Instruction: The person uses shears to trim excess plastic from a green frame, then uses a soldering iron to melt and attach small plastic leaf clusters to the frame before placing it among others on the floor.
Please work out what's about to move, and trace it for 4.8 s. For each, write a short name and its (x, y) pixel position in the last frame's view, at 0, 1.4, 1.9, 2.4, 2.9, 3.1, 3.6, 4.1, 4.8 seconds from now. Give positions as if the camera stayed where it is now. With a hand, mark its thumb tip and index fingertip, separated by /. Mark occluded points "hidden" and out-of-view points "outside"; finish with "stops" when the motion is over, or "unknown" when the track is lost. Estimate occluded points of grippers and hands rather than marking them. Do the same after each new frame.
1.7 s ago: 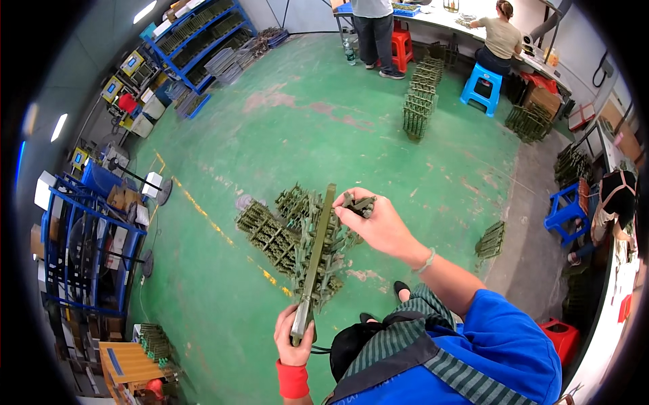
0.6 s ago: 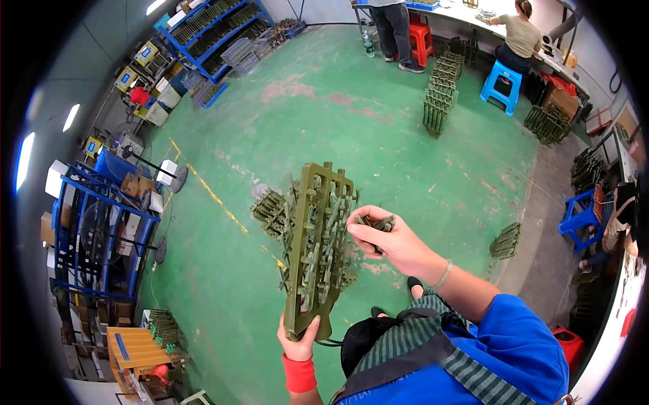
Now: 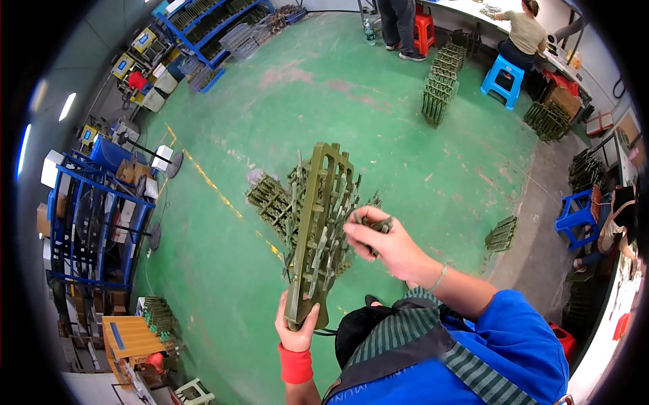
olive green plastic frame: (319, 233) (316, 233) (317, 236) (313, 238) (310, 237) (304, 237) (296, 232) (310, 232) (310, 236)
bunch of small green plastic leaf clusters: (375, 227) (371, 234) (383, 221) (396, 208) (394, 201) (389, 219) (382, 254) (361, 252) (350, 247)
left hand: (317, 308)/(304, 297) (315, 313)/(296, 300) (312, 317)/(293, 303) (309, 318)/(286, 299) (304, 318)/(282, 299) (302, 316)/(283, 304) (302, 312)/(283, 299) (312, 311)/(296, 299) (301, 304)/(284, 287)
right hand: (353, 224)/(352, 223) (349, 234)/(347, 233) (363, 213)/(360, 213) (383, 197)/(379, 197) (381, 187)/(379, 190) (377, 205)/(378, 210) (364, 249)/(362, 252) (338, 254)/(338, 254) (334, 256)/(332, 248)

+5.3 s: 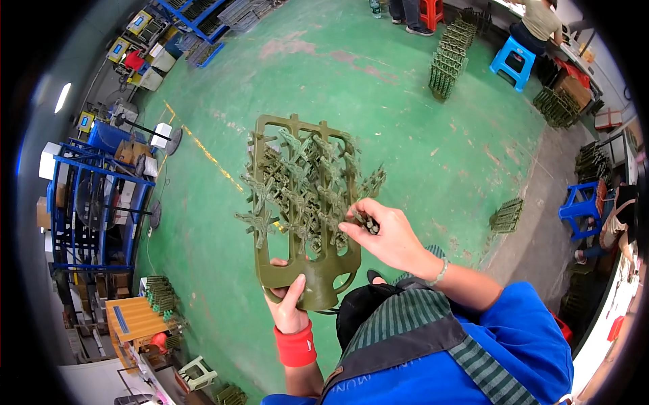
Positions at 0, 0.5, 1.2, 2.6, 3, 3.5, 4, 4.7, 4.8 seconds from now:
olive green plastic frame: (306, 211) (305, 206) (306, 219) (319, 211) (321, 214) (324, 217) (308, 210) (303, 216) (305, 218)
bunch of small green plastic leaf clusters: (366, 223) (348, 224) (366, 245) (339, 256) (347, 258) (349, 258) (336, 239) (361, 254) (364, 260)
left hand: (304, 279)/(283, 262) (322, 276)/(301, 265) (306, 281)/(289, 267) (318, 287)/(300, 270) (311, 286)/(297, 268) (308, 286)/(297, 268) (327, 277)/(308, 266) (307, 279)/(289, 267) (307, 282)/(290, 268)
right hand: (345, 228)/(353, 213) (335, 225)/(351, 218) (357, 236)/(346, 229) (321, 248)/(315, 239) (325, 253)/(323, 244) (330, 255)/(323, 245) (321, 238)/(327, 224) (348, 231)/(344, 239) (353, 238)/(348, 244)

